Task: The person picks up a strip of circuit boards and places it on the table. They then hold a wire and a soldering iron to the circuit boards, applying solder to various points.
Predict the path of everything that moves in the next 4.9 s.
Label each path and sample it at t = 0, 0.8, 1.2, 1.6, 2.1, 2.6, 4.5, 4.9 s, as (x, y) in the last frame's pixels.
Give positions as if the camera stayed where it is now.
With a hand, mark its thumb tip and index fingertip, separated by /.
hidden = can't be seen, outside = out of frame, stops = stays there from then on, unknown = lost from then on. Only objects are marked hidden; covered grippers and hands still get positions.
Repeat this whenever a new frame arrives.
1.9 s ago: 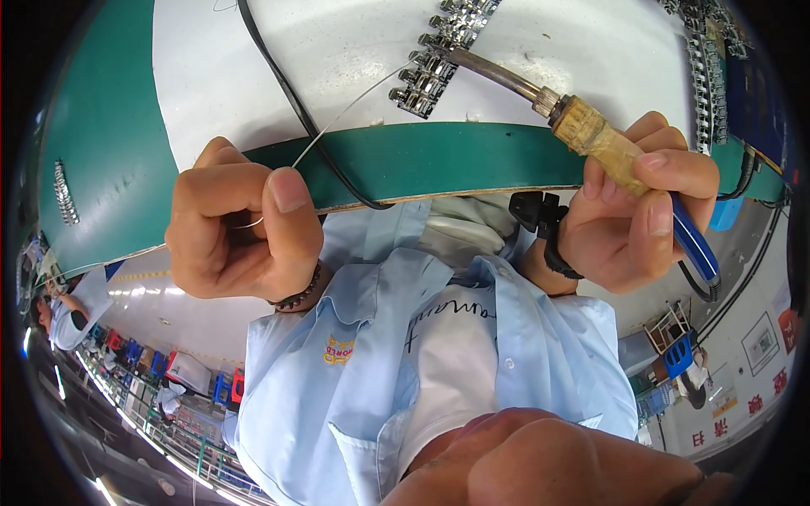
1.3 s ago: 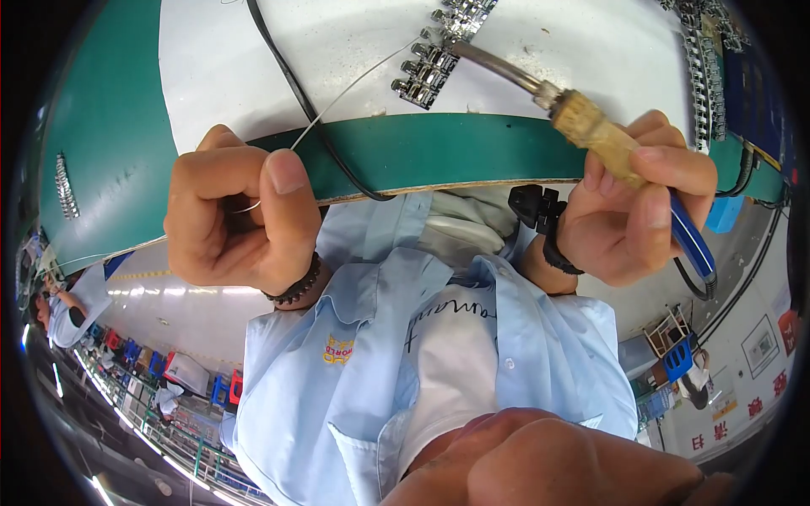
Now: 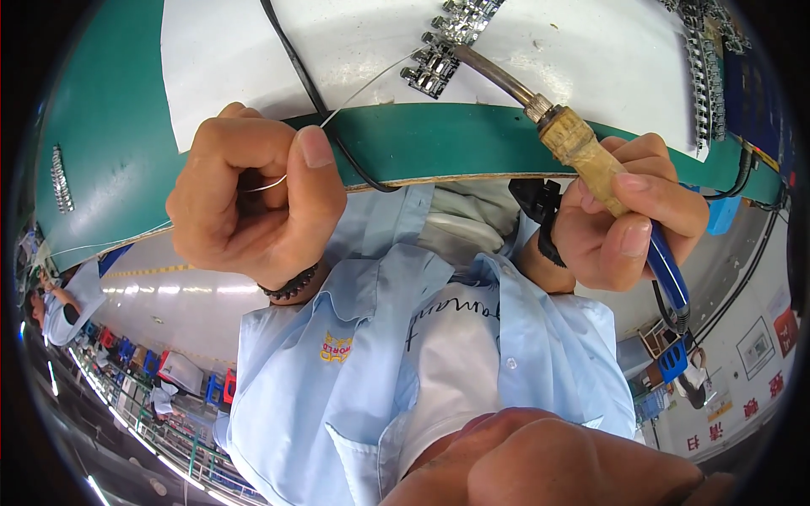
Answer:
soldering iron with blue taped handle: (592, 162) (605, 158) (604, 150) (602, 152) (598, 153) (598, 151) (587, 185) (572, 170)
right hand: (630, 230)/(625, 172) (656, 228)/(650, 171) (656, 219)/(648, 154) (651, 220)/(645, 157) (649, 220)/(643, 162) (655, 218)/(645, 161) (638, 280)/(631, 203) (626, 262)/(609, 184)

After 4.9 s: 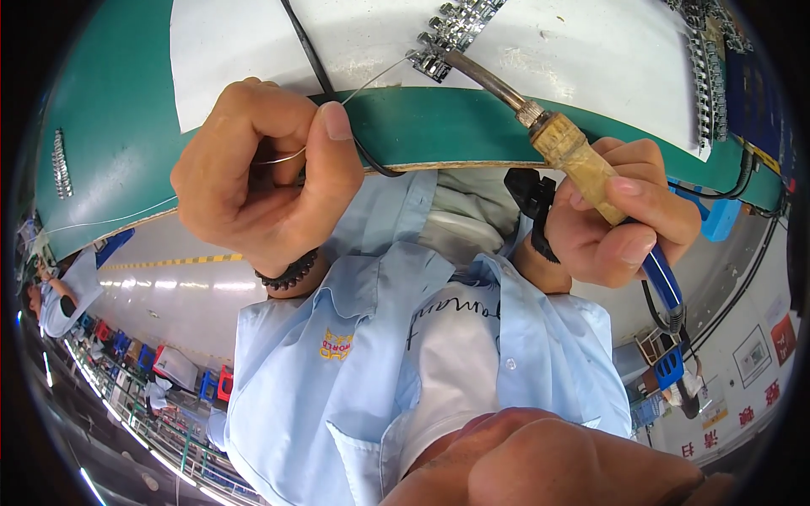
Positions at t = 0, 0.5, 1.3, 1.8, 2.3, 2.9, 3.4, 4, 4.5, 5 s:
soldering iron with blue taped handle: (582, 164) (581, 160) (578, 187) (566, 175) (585, 188) (566, 178) (566, 167) (566, 162) (578, 167) (567, 164)
thin solder wire: (344, 102) (351, 93) (351, 94) (352, 86) (352, 88) (359, 87) (361, 80) (370, 73) (384, 66) (371, 64)
left hand: (337, 101)/(309, 136) (344, 96)/(319, 125) (339, 97)/(311, 131) (340, 88)/(311, 120) (341, 88)/(313, 122) (347, 87)/(317, 119) (349, 82)/(318, 110) (356, 79)/(330, 104) (368, 75)/(338, 96) (358, 72)/(333, 88)
right hand: (635, 258)/(619, 179) (644, 250)/(623, 166) (631, 307)/(632, 216) (619, 292)/(608, 191) (635, 307)/(631, 215) (618, 295)/(605, 193) (620, 281)/(599, 175) (629, 270)/(608, 173) (632, 276)/(621, 181) (622, 263)/(602, 175)

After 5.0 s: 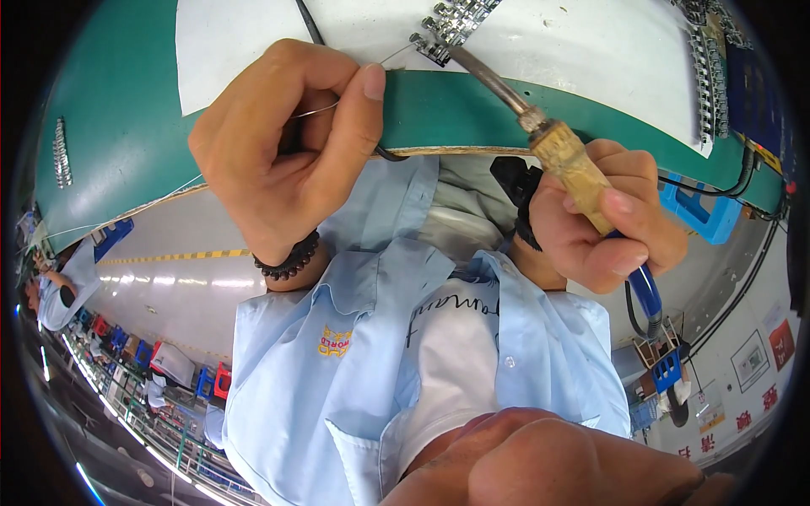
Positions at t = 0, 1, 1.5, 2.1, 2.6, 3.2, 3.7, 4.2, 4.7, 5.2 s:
soldering iron with blue taped handle: (575, 170) (595, 169) (587, 160) (662, 204) (784, 184) hidden hidden hidden (774, 165) (775, 173)
thin solder wire: (382, 62) (341, 15) (336, 19) (344, 10) (337, 53) (362, 34) (362, 38) (318, 38) (349, 58) (341, 89)
strip of small circuit boards: (466, 14) (474, 1) (478, 1) outside outside outside outside outside outside outside
left hand: (369, 69)/(343, 84) (359, 24)/(320, 59) (353, 33)/(318, 65) (331, 35)/(298, 67) (329, 46)/(305, 99) (356, 31)/(325, 78) (353, 34)/(326, 81) (319, 29)/(317, 65) (416, 63)/(386, 25) (404, 61)/(371, 18)
right hand: (624, 269)/(609, 182) (670, 294)/(649, 184) (663, 286)/(644, 171) (706, 329)/(704, 237) unknown

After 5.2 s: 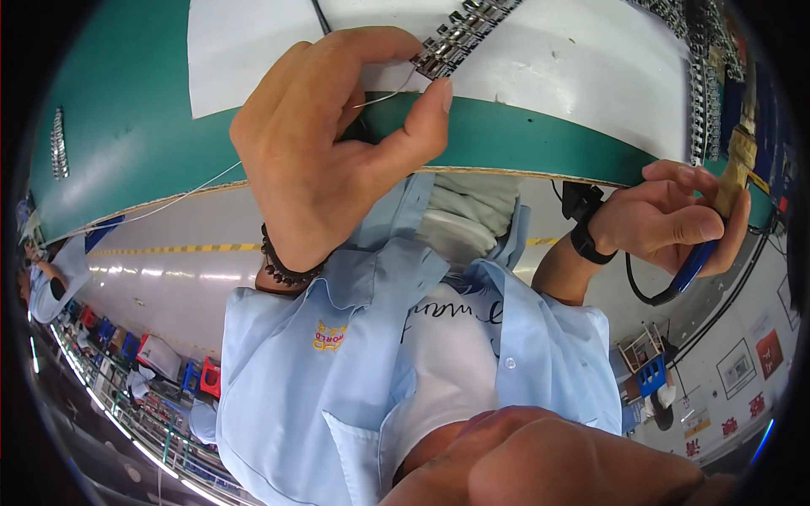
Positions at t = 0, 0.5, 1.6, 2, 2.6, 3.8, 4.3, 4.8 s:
soldering iron with blue taped handle: (735, 175) (728, 182) (718, 183) (715, 178) (716, 178) (710, 165) (706, 157) hidden
thin solder wire: (367, 102) (371, 119) (370, 132) (368, 131) (370, 131) (312, 127) (140, 251) (146, 185)
strip of small circuit boards: (471, 28) (499, 27) (504, 35) (501, 31) (507, 32) (441, 5) (122, 65) (133, 52)
left hand: (420, 82)/(398, 45) (418, 89)/(398, 37) (415, 111)/(396, 49) (403, 97)/(391, 37) (409, 105)/(393, 44) (338, 85)/(314, 34) (123, 115)/(120, 123) (195, 82)/(207, 90)
right hand: (721, 228)/(742, 201) (718, 246)/(738, 205) (700, 256)/(728, 211) (704, 251)/(728, 203) (703, 250)/(731, 206) (702, 226)/(720, 176) (684, 204)/(707, 169) (732, 76)/(743, 79)

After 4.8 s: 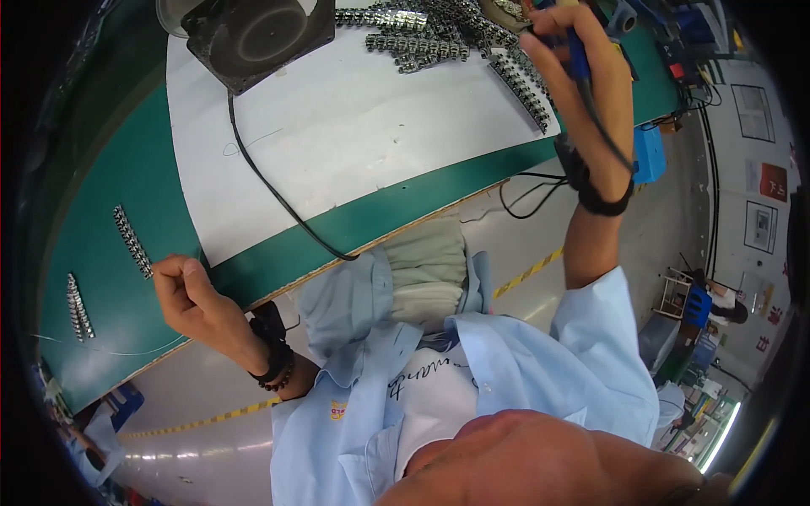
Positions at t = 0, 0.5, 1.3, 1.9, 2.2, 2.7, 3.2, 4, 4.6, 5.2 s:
soldering iron with blue taped handle: (557, 23) (510, 69) (436, 151) (429, 193) (420, 208) (523, 124) (459, 141) (458, 169) (438, 166) (480, 158)
thin solder wire: (177, 339) (199, 258) (197, 260) (361, 273) (383, 270) (250, 222) (263, 222) (264, 233) stops
strip of small circuit boards: hidden hidden (376, 145) (335, 161) stops
left hand: (185, 264)/(195, 268) (191, 269)/(202, 269) (193, 270)/(196, 267) (346, 277)/(339, 272) (371, 273)/(361, 267) (266, 224)/(254, 232) (262, 224)/(254, 233) (266, 233)/(253, 245) stops
right hand: (528, 40)/(538, 32) outside (411, 194)/(419, 187) (386, 260)/(398, 242) (406, 268)/(402, 253) (476, 167)/(491, 149) (474, 208)/(482, 137) (482, 215)/(485, 153) (451, 210)/(449, 167) (508, 199)/(507, 153)

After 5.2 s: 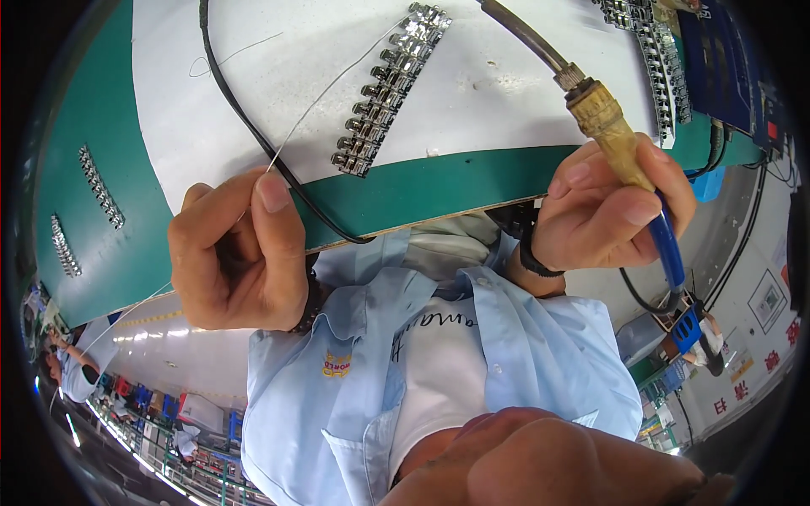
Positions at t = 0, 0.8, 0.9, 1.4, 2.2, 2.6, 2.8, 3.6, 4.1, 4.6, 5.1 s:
soldering iron with blue taped handle: (615, 139) (584, 114) (581, 113) (571, 109) (557, 127) (555, 125) (582, 135) (556, 119) (575, 141) (545, 137) (537, 129)
thin solder wire: (270, 168) (279, 159) (277, 160) (284, 152) (281, 159) (280, 158) (281, 159) (282, 154) (281, 160) (283, 156) (281, 153)
left hand: (273, 167)/(251, 182) (281, 162)/(261, 176) (280, 164)/(259, 177) (284, 158)/(267, 169) (282, 164)/(265, 180) (282, 161)/(267, 175) (279, 163)/(264, 179) (283, 158)/(270, 171) stops
right hand: (637, 215)/(646, 149) (616, 152)/(623, 112) (615, 150)/(620, 109) (605, 143)/(613, 104) (578, 173)/(602, 120) (581, 173)/(608, 125) (603, 185)/(627, 134) (587, 157)/(605, 116) (599, 187)/(625, 136) (560, 184)/(585, 130) (562, 181)/(585, 126)

